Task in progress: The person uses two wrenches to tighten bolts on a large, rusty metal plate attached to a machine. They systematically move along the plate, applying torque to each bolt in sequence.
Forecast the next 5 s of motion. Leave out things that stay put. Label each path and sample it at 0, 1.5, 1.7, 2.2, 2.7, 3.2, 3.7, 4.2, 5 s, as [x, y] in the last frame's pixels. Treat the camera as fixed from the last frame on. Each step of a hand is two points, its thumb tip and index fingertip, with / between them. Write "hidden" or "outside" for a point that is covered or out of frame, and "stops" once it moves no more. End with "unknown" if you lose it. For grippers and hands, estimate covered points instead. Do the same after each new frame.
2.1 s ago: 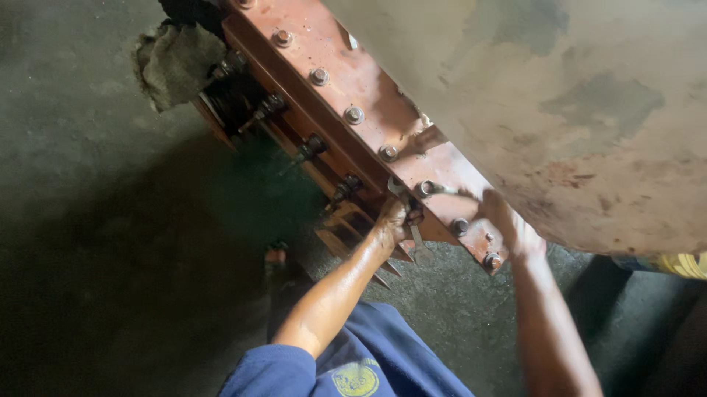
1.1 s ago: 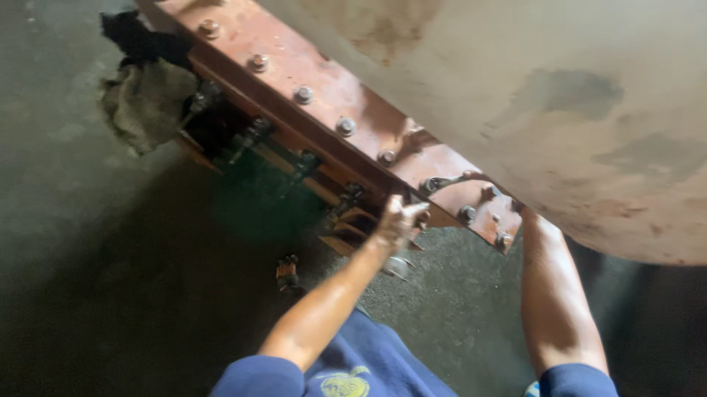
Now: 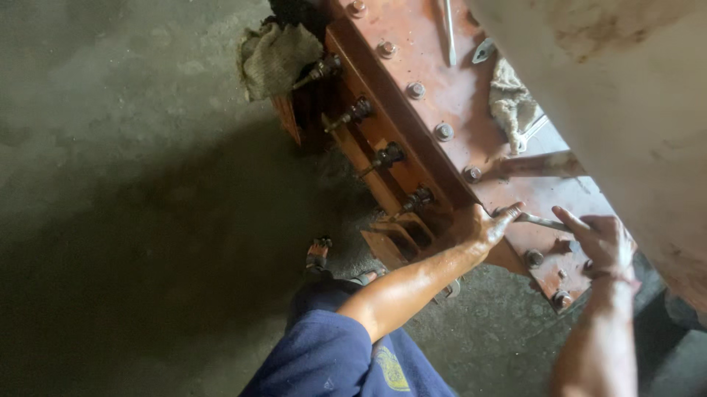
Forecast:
long ring wrench: [558, 226] [570, 273] [572, 251] [577, 201] [554, 263] [611, 211] [559, 255] [626, 216] [577, 226]
silver open-ended wrench: [462, 262] [483, 257] [473, 257] [470, 255] [485, 250] [472, 260] [490, 240] [468, 264] [456, 272]
left hand: [533, 198]/[501, 219] [500, 189]/[489, 205] [494, 193]/[486, 207] [494, 183]/[482, 197] [506, 184]/[490, 196] [501, 189]/[485, 201] [520, 169]/[498, 180] [490, 194]/[472, 204] [481, 235]/[477, 238]
right hand: [579, 220]/[590, 236] [618, 288]/[624, 308] [672, 196]/[659, 207] [675, 166]/[649, 186] [657, 295]/[621, 302] [699, 202]/[642, 209] [665, 294]/[620, 301] outside/[658, 210] [653, 221]/[626, 232]

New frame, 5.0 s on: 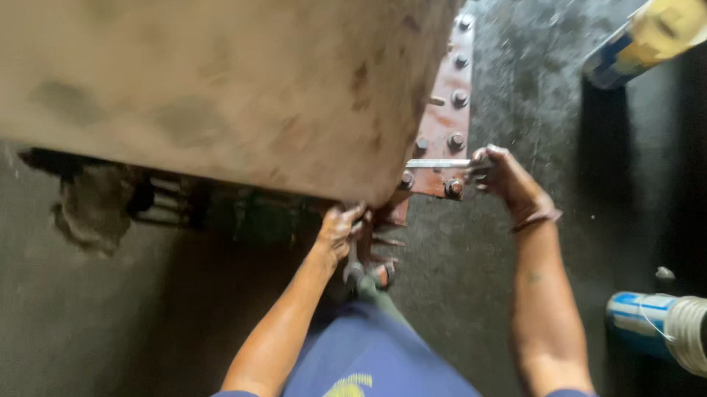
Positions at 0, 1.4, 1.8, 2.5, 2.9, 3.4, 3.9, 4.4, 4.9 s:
long ring wrench: [433, 163] [460, 239] [500, 189] [456, 225] [532, 234] [534, 223] [537, 210] [455, 230] [427, 133]
silver open-ended wrench: [353, 245] [413, 209] [433, 219] [412, 204] [399, 236] [390, 246] [426, 251] [417, 238] [410, 240]
left hand: [361, 201]/[362, 204] [421, 191]/[417, 193] [422, 175]/[428, 184] [413, 181]/[415, 182] [396, 203]/[407, 198] [395, 209]/[401, 205] [416, 182]/[430, 186] [409, 177]/[415, 192] [399, 167]/[393, 189]
right hand: [486, 138]/[471, 155] [454, 234]/[461, 244] [480, 175]/[490, 166] [454, 202]/[463, 227] [502, 207]/[510, 224] [486, 158]/[497, 148] [463, 179]/[481, 173] [451, 206]/[471, 219] [416, 125]/[445, 113]

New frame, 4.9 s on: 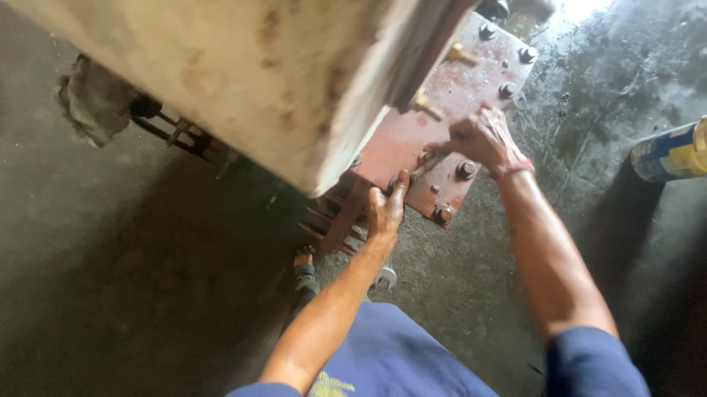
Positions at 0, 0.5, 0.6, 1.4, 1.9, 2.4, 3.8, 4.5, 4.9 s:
long ring wrench: [447, 151] [477, 169] [456, 247] [451, 146] [464, 176] [447, 136] [436, 117] [426, 120] [410, 103]
silver open-ended wrench: [389, 247] [385, 235] [389, 232] [370, 248] [376, 215] hidden hidden hidden hidden
left hand: [407, 173]/[393, 192] [404, 156]/[387, 174] [407, 154]/[391, 175] [384, 172]/[365, 192] [395, 130]/[382, 151] [380, 176]/[370, 198] [379, 118]/[350, 134] [372, 163]/[359, 185] [366, 147]/[347, 166]
right hand: [440, 139]/[472, 139] [496, 149]/[516, 176] [493, 235]/[496, 257] [472, 105]/[491, 123] [502, 171]/[509, 191] [468, 108]/[487, 119] [464, 108]/[491, 111] [444, 100]/[460, 103] [444, 93]/[458, 94]

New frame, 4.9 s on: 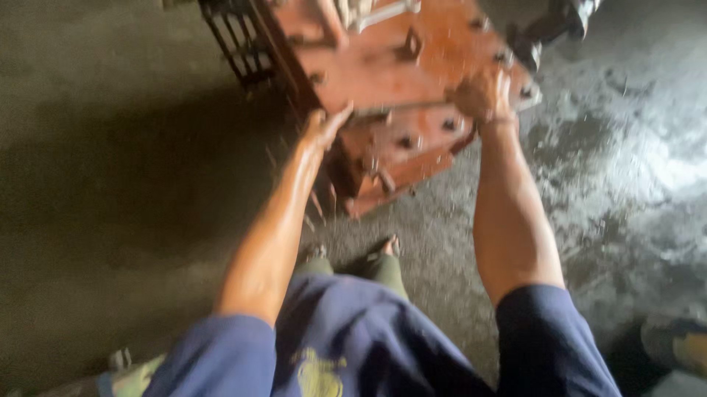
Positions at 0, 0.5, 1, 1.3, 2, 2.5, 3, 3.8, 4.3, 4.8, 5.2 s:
long ring wrench: [420, 106] [415, 129] [419, 129] [421, 132] [426, 127] [428, 138] [457, 101] [450, 97] [444, 93] [495, 96] [449, 91]
silver open-ended wrench: hidden [309, 194] [362, 228] [363, 228] [359, 219] [355, 212] [414, 208] [421, 179] [419, 172] [431, 195] [436, 187]
left hand: [357, 113]/[338, 130] [333, 183]/[335, 173] [334, 182]/[363, 185] [367, 163]/[369, 177] [358, 136]/[359, 143] [349, 167]/[349, 162] [390, 181]/[388, 171] [382, 163]/[392, 163] [383, 153]/[394, 155] [405, 173]/[400, 162] [399, 154]/[399, 154]
right hand: [452, 111]/[467, 122] [429, 118]/[449, 136] [419, 122]/[444, 125] [424, 130]/[446, 115] [437, 120]/[466, 128] [452, 130]/[483, 135] [462, 92]/[484, 83] [447, 81]/[468, 72] [451, 103]/[455, 99] [481, 93]/[482, 110] [437, 111]/[456, 99]

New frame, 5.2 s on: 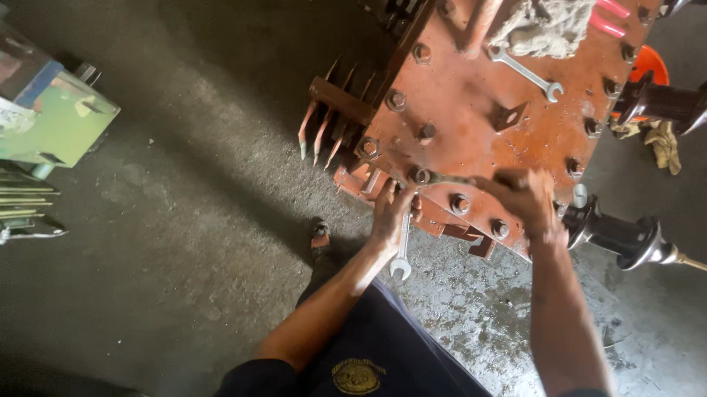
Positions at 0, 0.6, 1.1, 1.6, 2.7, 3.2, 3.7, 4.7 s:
long ring wrench: [497, 185] [492, 192] [481, 193] [486, 164] [467, 151] [475, 144] [468, 204] [479, 185]
left hand: [411, 179]/[412, 181] [422, 169]/[414, 176] [421, 165]/[410, 172] [419, 159]/[408, 173] [407, 169]/[396, 181] [416, 148]/[404, 147] [412, 156]/[401, 152] [404, 154]/[388, 172]
right hand: [472, 188]/[494, 197] [463, 188]/[482, 198] [458, 192]/[469, 192] [459, 172]/[484, 183] [453, 169]/[479, 165] [464, 158]/[499, 152] [460, 202]/[485, 207] [482, 195]/[508, 194]

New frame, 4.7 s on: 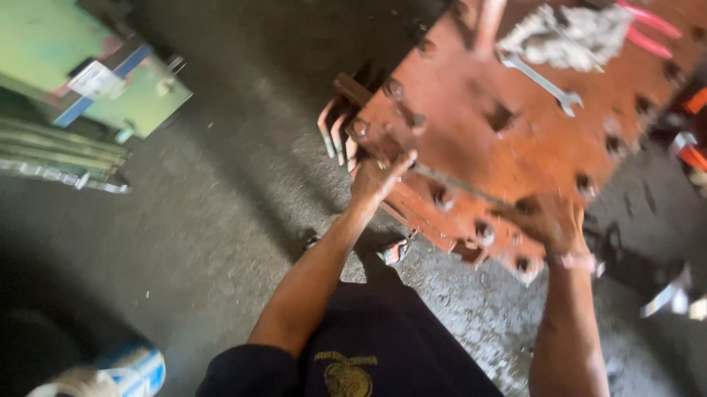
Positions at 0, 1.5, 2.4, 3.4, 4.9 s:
long ring wrench: [492, 201] [515, 133] [550, 216] [543, 283] [524, 201]
silver open-ended wrench: hidden [401, 140] [457, 240] [427, 253] [415, 238]
left hand: [412, 154]/[399, 173] [414, 141]/[398, 139] [452, 193]/[464, 207] [436, 223]/[448, 232] [455, 192]/[446, 190]
right hand: [493, 211]/[523, 216] [509, 148]/[541, 140] [513, 198]/[543, 204] [534, 272]/[524, 284] [497, 206]/[524, 216]

